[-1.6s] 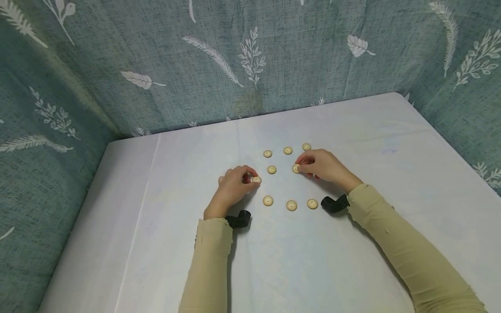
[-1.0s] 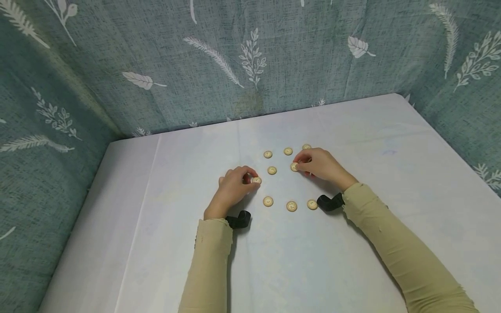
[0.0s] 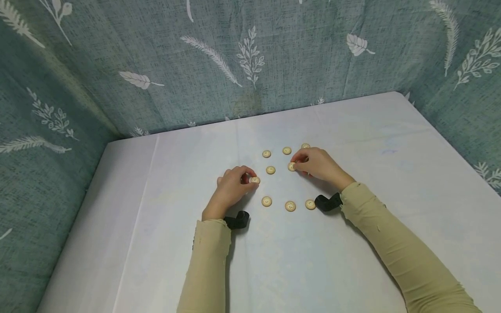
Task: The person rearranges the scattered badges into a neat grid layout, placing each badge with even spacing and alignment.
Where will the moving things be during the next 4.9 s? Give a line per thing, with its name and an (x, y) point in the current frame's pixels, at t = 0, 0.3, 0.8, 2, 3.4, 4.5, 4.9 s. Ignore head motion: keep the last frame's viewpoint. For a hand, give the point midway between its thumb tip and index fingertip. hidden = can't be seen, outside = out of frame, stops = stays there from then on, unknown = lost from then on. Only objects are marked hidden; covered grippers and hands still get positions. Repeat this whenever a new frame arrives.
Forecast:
right hand: (285, 165) (285, 165) (285, 166) (285, 163) (281, 171) (295, 181) (296, 189)

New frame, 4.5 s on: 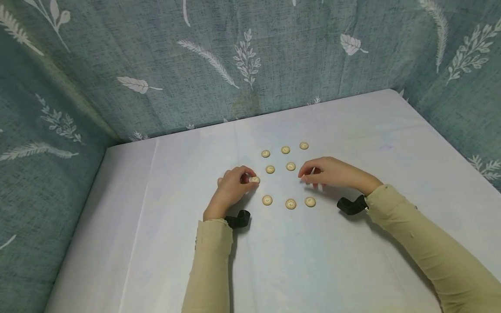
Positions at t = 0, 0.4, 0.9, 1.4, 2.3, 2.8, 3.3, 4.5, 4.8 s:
round cream badge: (310, 202) (310, 202) (310, 202) (309, 202) (309, 202) (310, 202) (308, 201) (304, 187) (304, 187)
right hand: (294, 180) (295, 187) (299, 194) (302, 200) (303, 202) (303, 202) (300, 201) (297, 188) (297, 187)

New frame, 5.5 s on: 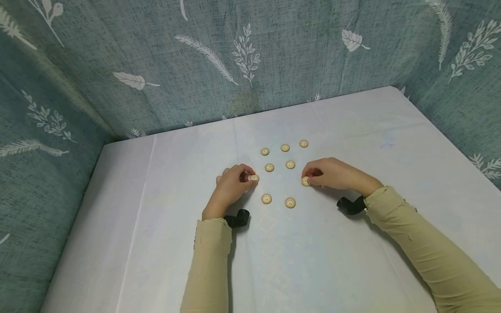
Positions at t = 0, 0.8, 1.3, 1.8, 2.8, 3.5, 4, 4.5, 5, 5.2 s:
round cream badge: (306, 181) (309, 168) (310, 164) stops
right hand: (298, 181) (302, 168) (302, 163) stops

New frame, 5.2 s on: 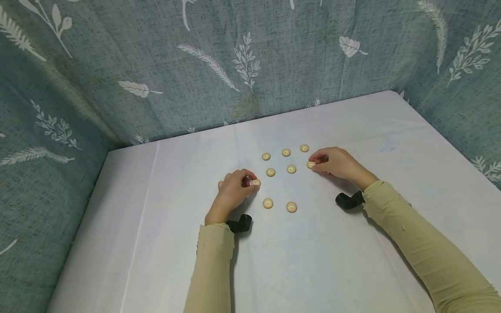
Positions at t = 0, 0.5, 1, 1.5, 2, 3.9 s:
right hand: (304, 165) (305, 164) (303, 162) (296, 173) (291, 189) (284, 206)

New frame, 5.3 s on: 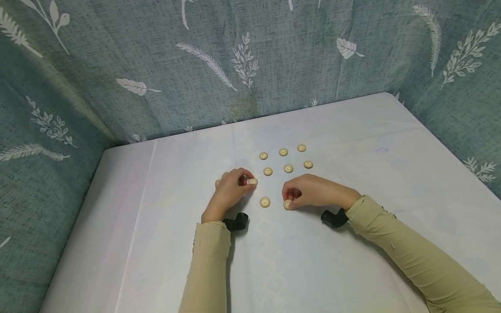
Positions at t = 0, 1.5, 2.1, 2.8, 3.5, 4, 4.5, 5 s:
round cream badge: (288, 204) (309, 197) (316, 187) (317, 180) stops
right hand: (282, 204) (303, 196) (310, 187) (311, 180) stops

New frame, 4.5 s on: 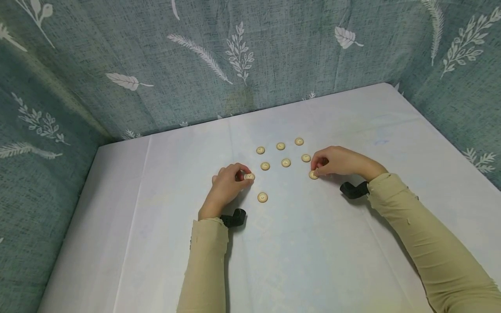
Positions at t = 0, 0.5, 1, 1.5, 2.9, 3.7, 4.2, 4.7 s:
right hand: (306, 173) (306, 172) (307, 172) (306, 172) (306, 171) (299, 163) (288, 176) (273, 193)

